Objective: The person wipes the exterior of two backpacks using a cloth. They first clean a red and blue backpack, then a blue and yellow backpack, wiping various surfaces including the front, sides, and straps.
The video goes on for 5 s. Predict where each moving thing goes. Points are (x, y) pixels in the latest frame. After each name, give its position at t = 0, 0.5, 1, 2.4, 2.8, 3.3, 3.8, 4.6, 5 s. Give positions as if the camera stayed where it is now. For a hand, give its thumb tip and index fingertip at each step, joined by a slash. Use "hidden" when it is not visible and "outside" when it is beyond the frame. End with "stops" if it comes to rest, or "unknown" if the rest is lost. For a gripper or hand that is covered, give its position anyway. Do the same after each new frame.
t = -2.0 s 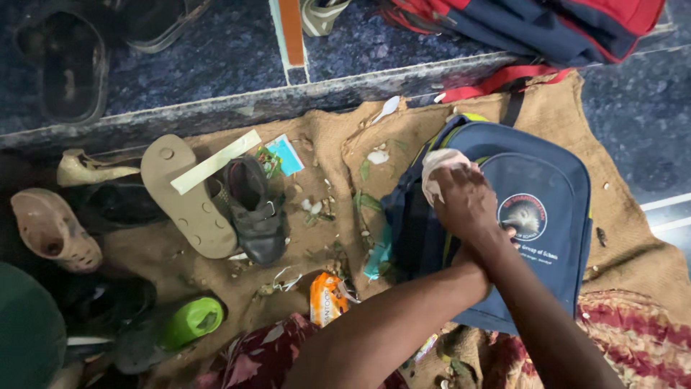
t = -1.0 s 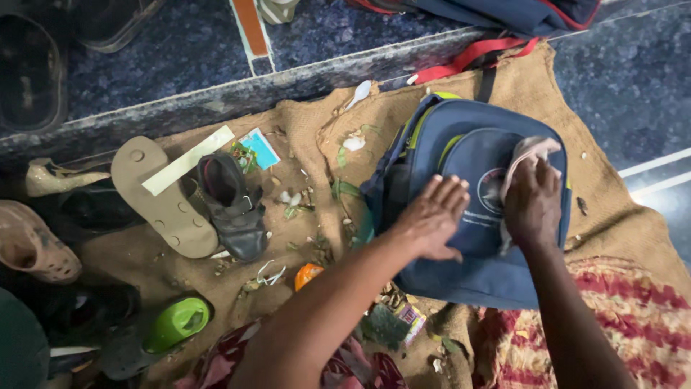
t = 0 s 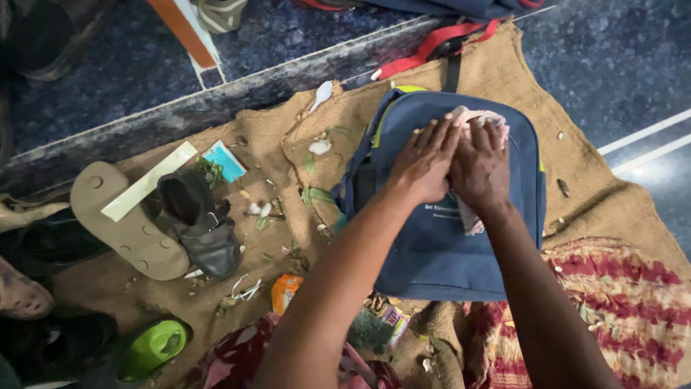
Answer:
pale pink cloth: (480, 130) (462, 196) (492, 179) (448, 186) (458, 211) (506, 216) (486, 293) (495, 145) (478, 142)
left hand: (440, 178)/(455, 124) (412, 238)/(430, 197) (450, 213)/(471, 173) (450, 215)/(433, 169) (463, 250)/(445, 197) (522, 274)/(517, 214) (538, 250)/(537, 194) (459, 173)/(464, 134) (435, 185)/(437, 144)
right hand: (452, 160)/(458, 126) (432, 236)/(432, 210) (471, 200)/(482, 172) (401, 225)/(409, 185) (409, 253)/(423, 213) (459, 256)/(473, 227) (481, 239)/(505, 207) (466, 168)/(483, 132) (444, 179)/(453, 140)

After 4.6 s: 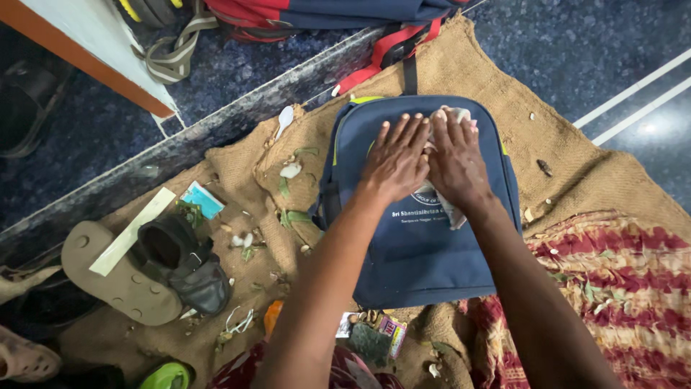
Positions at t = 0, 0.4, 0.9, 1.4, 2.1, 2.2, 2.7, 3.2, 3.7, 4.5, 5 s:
navy and yellow backpack: (423, 203) (423, 203) (423, 203) (423, 203) (423, 203) (423, 203) (439, 203) (449, 206) (521, 196) (535, 194) (525, 227)
pale pink cloth: (453, 124) (434, 125) (425, 170) (478, 192) (482, 140) (483, 127) (491, 128) (519, 143) (666, 146) (494, 207) (627, 158)
left hand: (426, 158)/(423, 120) (404, 174)/(400, 135) (401, 226)/(393, 184) (443, 239)/(445, 197) (454, 153)/(446, 112) (442, 132)/(425, 97) (399, 112)/(370, 95) (405, 115)/(372, 112) (476, 142)/(423, 95) (522, 104)/(488, 52) (537, 164)/(551, 90)
right hand: (431, 152)/(439, 115) (410, 168)/(409, 129) (406, 217)/(403, 182) (450, 233)/(459, 200) (482, 155)/(492, 134) (485, 142)/(495, 122) (487, 114)/(501, 95) (514, 112)/(524, 92) (659, 120)/(685, 76) (503, 191)/(534, 168) (690, 147)/outside

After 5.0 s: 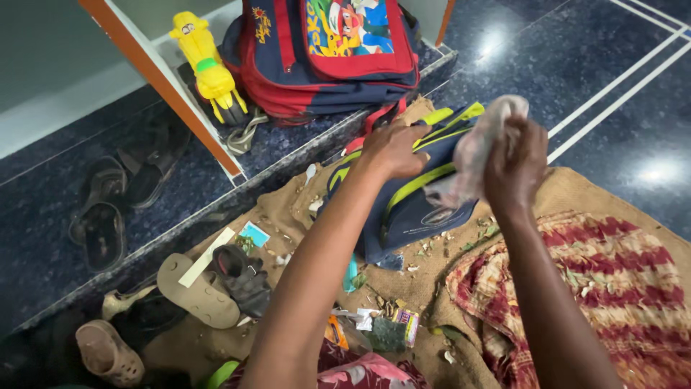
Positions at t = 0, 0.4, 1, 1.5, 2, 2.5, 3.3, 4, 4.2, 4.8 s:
navy and yellow backpack: (416, 184) (417, 196) (419, 201) (417, 203) (421, 194) (423, 184) (413, 192) (424, 191) (435, 187) (432, 187)
pale pink cloth: (477, 151) (436, 153) (408, 135) (457, 131) (484, 140) (483, 131) (484, 134) (477, 131) (530, 146) (516, 153)
left hand: (426, 160)/(426, 126) (432, 183)/(424, 146) (439, 197)/(432, 155) (441, 172)/(442, 155) (424, 151)/(412, 140) (417, 133)/(403, 125) (419, 142)/(426, 116) (455, 198)/(454, 157) (451, 196)/(454, 155) (447, 198)/(456, 157)
right hand: (501, 139)/(503, 125) (437, 148)/(440, 125) (429, 150)/(428, 136) (475, 141)/(465, 135) (493, 143)/(483, 140) (486, 151)/(486, 157) (473, 152)/(464, 140) (493, 150)/(475, 146) (523, 144)/(517, 131) (525, 164)/(521, 137)

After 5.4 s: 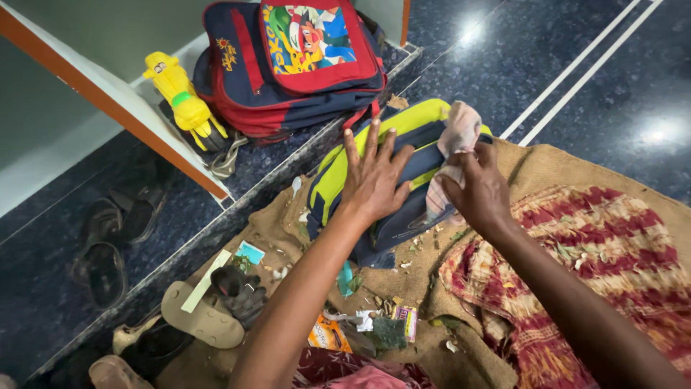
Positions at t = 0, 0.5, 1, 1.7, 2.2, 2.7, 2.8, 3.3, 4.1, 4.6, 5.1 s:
navy and yellow backpack: (394, 178) (394, 176) (396, 176) (386, 177) (391, 175) (390, 171) (390, 171) (387, 168) (387, 179) (388, 175) (400, 163)
pale pink cloth: (453, 149) (432, 171) (425, 173) (419, 179) (365, 255) (377, 223) (406, 207) (388, 242) (462, 186) (457, 178) (456, 197)
left hand: (408, 186)/(409, 148) (403, 186)/(404, 148) (403, 179)/(406, 148) (398, 177)/(401, 147) (399, 174)/(405, 149) (399, 170)/(406, 144) (400, 169)/(407, 145) (401, 170)/(405, 146) (395, 173)/(402, 147) stops
right hand: (440, 181)/(456, 160) (424, 192)/(435, 161) (397, 205)/(411, 171) (408, 189)/(422, 171) (378, 266)/(382, 240) (399, 219)/(381, 199) (384, 231)/(369, 211) (372, 265)/(367, 250) (468, 181)/(465, 171) (470, 173)/(462, 163) (463, 204)/(456, 187)

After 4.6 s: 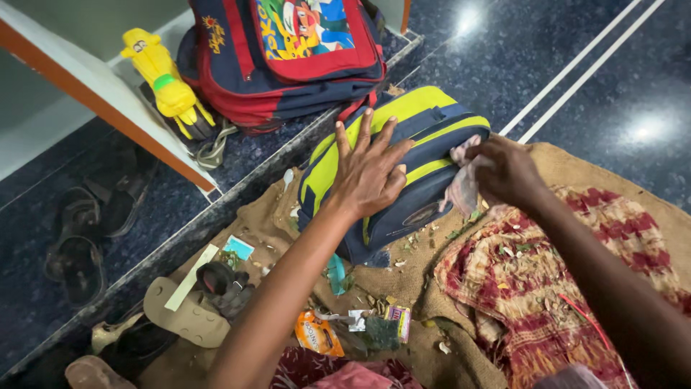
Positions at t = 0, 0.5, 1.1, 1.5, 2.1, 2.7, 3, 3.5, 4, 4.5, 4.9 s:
navy and yellow backpack: (394, 171) (407, 159) (406, 160) (405, 154) (402, 151) (385, 173) (383, 170) (380, 177) (383, 174) (385, 167) (389, 157)
pale pink cloth: (464, 175) (460, 194) (501, 147) (466, 187) (457, 206) (438, 124) (475, 121) (423, 110) (420, 114) (448, 101) (465, 111)
left hand: (399, 172)/(409, 143) (402, 170)/(411, 139) (400, 174)/(411, 141) (398, 177)/(410, 142) (400, 179)/(413, 144) (396, 184)/(407, 148) (394, 186)/(406, 150) (399, 189)/(411, 153) stops
right hand: (478, 170)/(470, 159) (467, 201)/(461, 183) (501, 161)/(511, 140) (471, 183)/(464, 185) (456, 202)/(462, 194) (473, 132)/(444, 124) (479, 121)/(476, 125) (448, 126)/(432, 117) (439, 120)/(421, 110) (456, 121)/(446, 111) (468, 117)/(463, 120)

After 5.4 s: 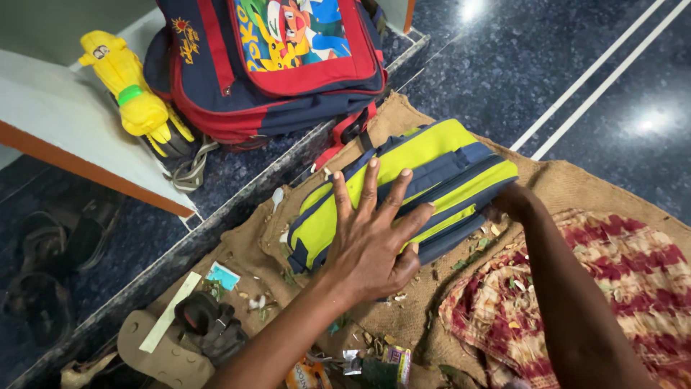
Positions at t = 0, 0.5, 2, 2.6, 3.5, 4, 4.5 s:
navy and yellow backpack: (403, 197) (399, 212) (396, 222) (391, 223) (403, 198) (397, 194) (400, 198)
pale pink cloth: (491, 212) (526, 145) (519, 175) (502, 148) hidden hidden (491, 133)
left hand: (407, 251)/(428, 207) (405, 249)/(422, 204) (408, 248)/(426, 205) (410, 256)/(429, 210) (410, 260)/(432, 213) (407, 257)/(428, 212) (400, 222)/(389, 181)
right hand: (480, 199)/(478, 203) (532, 138)/(517, 130) (513, 173)/(501, 147) (500, 151)/(482, 121) (482, 181)/(476, 171) (468, 206)/(467, 200) (487, 139)/(475, 135)

